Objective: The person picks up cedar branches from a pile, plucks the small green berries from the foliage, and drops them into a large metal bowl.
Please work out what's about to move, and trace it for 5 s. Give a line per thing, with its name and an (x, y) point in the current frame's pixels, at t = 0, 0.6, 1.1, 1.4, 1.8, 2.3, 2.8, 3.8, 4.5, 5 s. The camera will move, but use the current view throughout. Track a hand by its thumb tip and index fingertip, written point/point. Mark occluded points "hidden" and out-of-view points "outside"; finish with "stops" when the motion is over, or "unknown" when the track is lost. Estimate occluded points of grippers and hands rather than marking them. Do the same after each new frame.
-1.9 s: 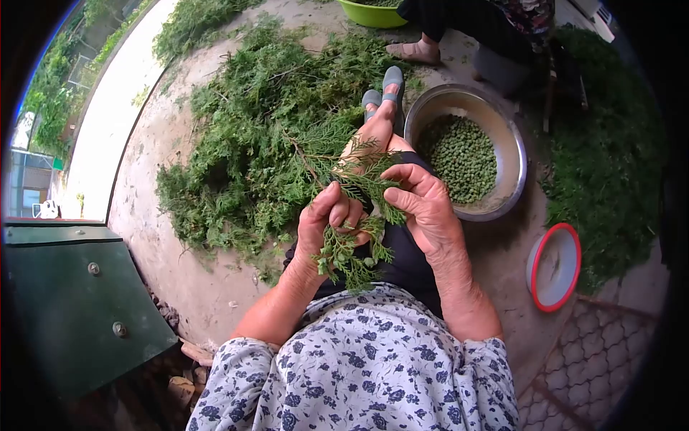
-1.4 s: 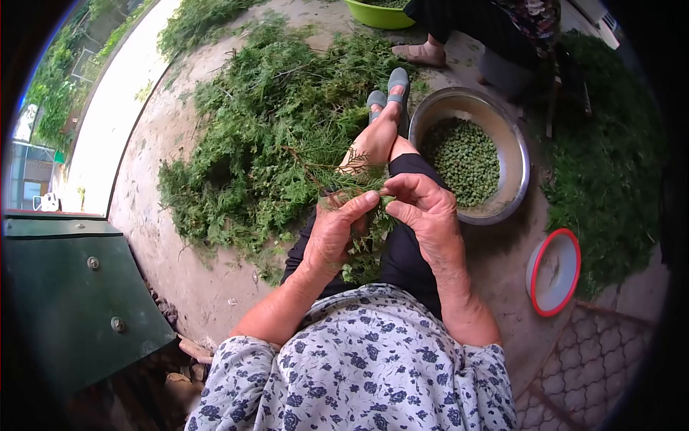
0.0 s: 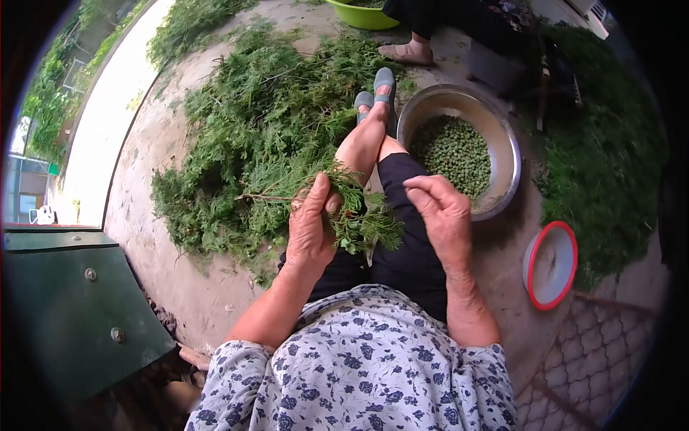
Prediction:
cedar sprig with long brown stem: (323, 203) (312, 210) (293, 203) (286, 203) (300, 194) (288, 203) (282, 205) (292, 208) (304, 205) (304, 210)
left hand: (320, 173)/(327, 188) (311, 184)/(314, 198) (279, 181)/(289, 194) (284, 181)/(295, 195) (328, 198)/(324, 184) (313, 195)/(303, 183) (316, 198)/(303, 188) (320, 198)/(308, 189) (329, 204)/(318, 192) (337, 205)/(322, 196)
right hand: (412, 193)/(411, 184) (365, 213)/(364, 209) (365, 214)/(360, 212) (337, 212)/(341, 207) (341, 208)/(347, 198) (370, 194)/(366, 189) (335, 222)/(341, 213) (337, 220)/(341, 224) (348, 222)/(348, 206) (351, 230)/(358, 219)

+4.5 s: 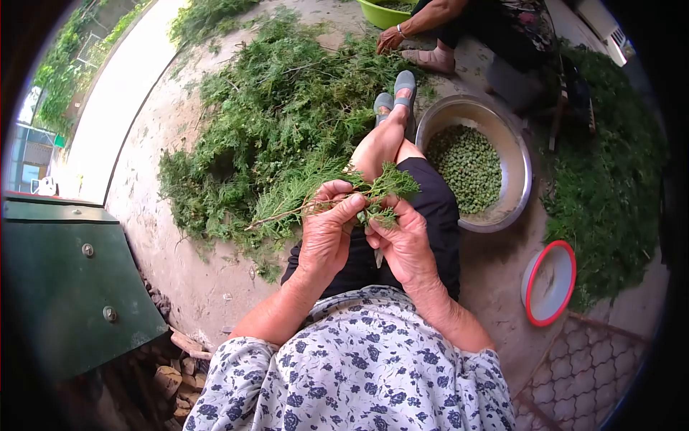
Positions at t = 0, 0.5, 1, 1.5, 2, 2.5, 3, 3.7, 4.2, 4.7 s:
cedar sprig with long brown stem: (332, 197) (330, 201) (319, 191) (323, 200) (338, 196) (346, 200) (347, 207) (302, 198) (254, 234) (220, 200)
left hand: (358, 198)/(347, 185) (364, 201)/(349, 190) (342, 183)/(329, 176) (359, 199)/(347, 191) (357, 204)/(344, 191) (371, 209)/(357, 199) (378, 217)/(367, 208) (350, 201)/(347, 195) (268, 237)/(264, 237) (217, 226)/(215, 223)
right hand: (375, 218)/(375, 203) (376, 226)/(383, 216) (381, 225)/(382, 217) (372, 216)/(364, 218) (501, 177)/(502, 165) (424, 217)/(420, 208) (398, 219)/(401, 203) (488, 180)/(492, 166) (437, 187)/(436, 177) (434, 184)/(433, 176)

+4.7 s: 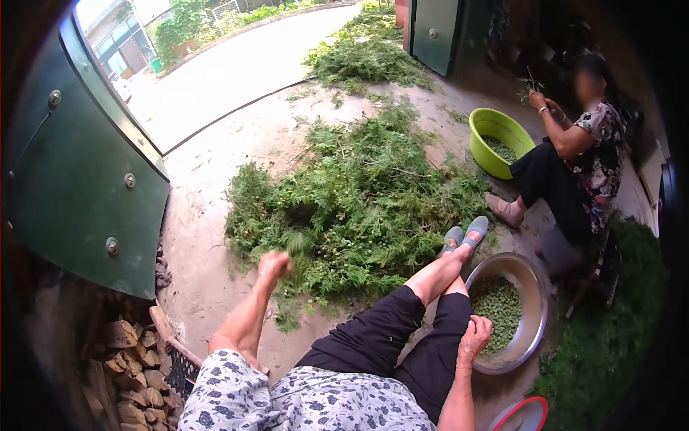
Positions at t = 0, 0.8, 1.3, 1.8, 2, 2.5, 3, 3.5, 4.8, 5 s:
bushy cedar sprig with berry clusters: hidden hidden (377, 282) (377, 282) (377, 282) (387, 271) (391, 247) (374, 212) (442, 312) (433, 311)
left hand: (281, 267)/(277, 261) (350, 310)/(348, 307) (351, 280)/(346, 273) (339, 271)/(331, 262) (345, 261)/(341, 258) (396, 262)/(387, 248) (376, 260)/(376, 265) (362, 242)/(366, 243) (440, 300)/(440, 302) (433, 300)/(438, 304)
right hand: (472, 324)/(474, 318) (473, 321)/(475, 315) (475, 314)/(476, 310) (475, 311)/(476, 308) (474, 311)/(476, 307) (474, 309)/(475, 305) (476, 309)/(476, 305) (477, 316)/(477, 311) (436, 337)/(441, 322) (430, 336)/(428, 326)

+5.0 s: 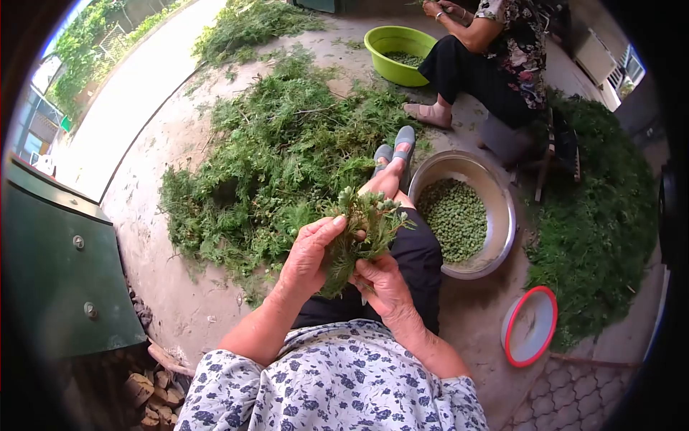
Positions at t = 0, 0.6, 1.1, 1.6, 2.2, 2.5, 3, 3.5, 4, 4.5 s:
bushy cedar sprig with berry clusters: (361, 232) (338, 247) (338, 263) (331, 265) (335, 265) (335, 272) (336, 275) (335, 266) (335, 264) (334, 259)
left hand: (340, 218)/(350, 222) (333, 227)/(342, 228) (358, 245)/(364, 244) (361, 254)/(364, 245) (371, 264)/(372, 262) (369, 272)/(369, 269) (369, 269)/(369, 268) (362, 256)/(360, 252) (363, 256)/(367, 258) (368, 263)/(367, 257)
right hand: (361, 260)/(356, 249) (347, 270)/(342, 272) (388, 239)/(386, 231) (366, 256)/(371, 239) (397, 240)/(391, 234) (375, 259)/(375, 246) (390, 244)/(380, 247) (379, 252)/(374, 248) (485, 227)/(494, 215) (379, 255)/(378, 242)

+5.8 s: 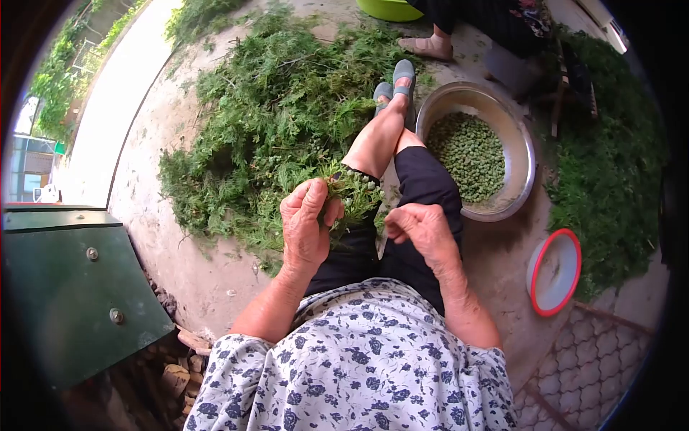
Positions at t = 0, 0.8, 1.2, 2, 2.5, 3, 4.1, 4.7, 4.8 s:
bushy cedar sprig with berry clusters: (339, 199) (334, 211) (360, 200) (357, 209) (364, 216) (359, 232) (364, 231) (369, 237) (371, 237)
left hand: (320, 184)/(331, 191) (390, 269)/(386, 252) (339, 217)/(366, 211) (368, 212)/(366, 208) (312, 190)/(317, 183) (348, 198)/(347, 190) (317, 187)/(324, 183) (352, 211)/(350, 205) (353, 212)/(350, 206)
right hand: (397, 209)/(392, 217) (363, 223)/(362, 214) (387, 192)/(392, 171) (376, 207)/(380, 180) (380, 201)/(384, 195) (369, 206)/(373, 201) (378, 199)/(377, 204) (358, 224)/(362, 206) (361, 223)/(362, 209)

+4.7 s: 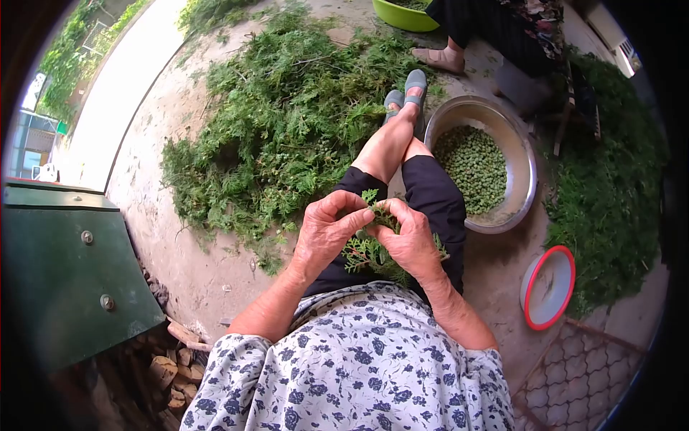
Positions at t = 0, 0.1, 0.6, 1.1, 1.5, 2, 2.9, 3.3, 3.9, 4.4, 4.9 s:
bushy cedar sprig with berry clusters: (382, 239) (384, 239) (387, 244) (381, 242) (382, 243) (380, 244) (383, 233) (390, 224) (396, 232) (422, 227) (408, 222)
left hand: (369, 212)/(366, 207) (369, 213)/(366, 208) (370, 213)/(365, 215) (354, 198)/(362, 202) (381, 218)/(376, 208) (373, 207)/(378, 210) (364, 199)/(369, 210) (388, 216)/(382, 203) (376, 171)/(373, 163) (435, 128)/(442, 122) (391, 185)/(398, 190)
right hand: (372, 226)/(377, 209) (375, 225)/(377, 211) (377, 231)/(378, 222) (389, 224)/(385, 231) (385, 223)/(387, 227) (386, 224)/(384, 227) (397, 201)/(390, 202) (400, 193)/(395, 191) (413, 197)/(409, 199) (447, 190)/(436, 191) (444, 183)/(429, 182)

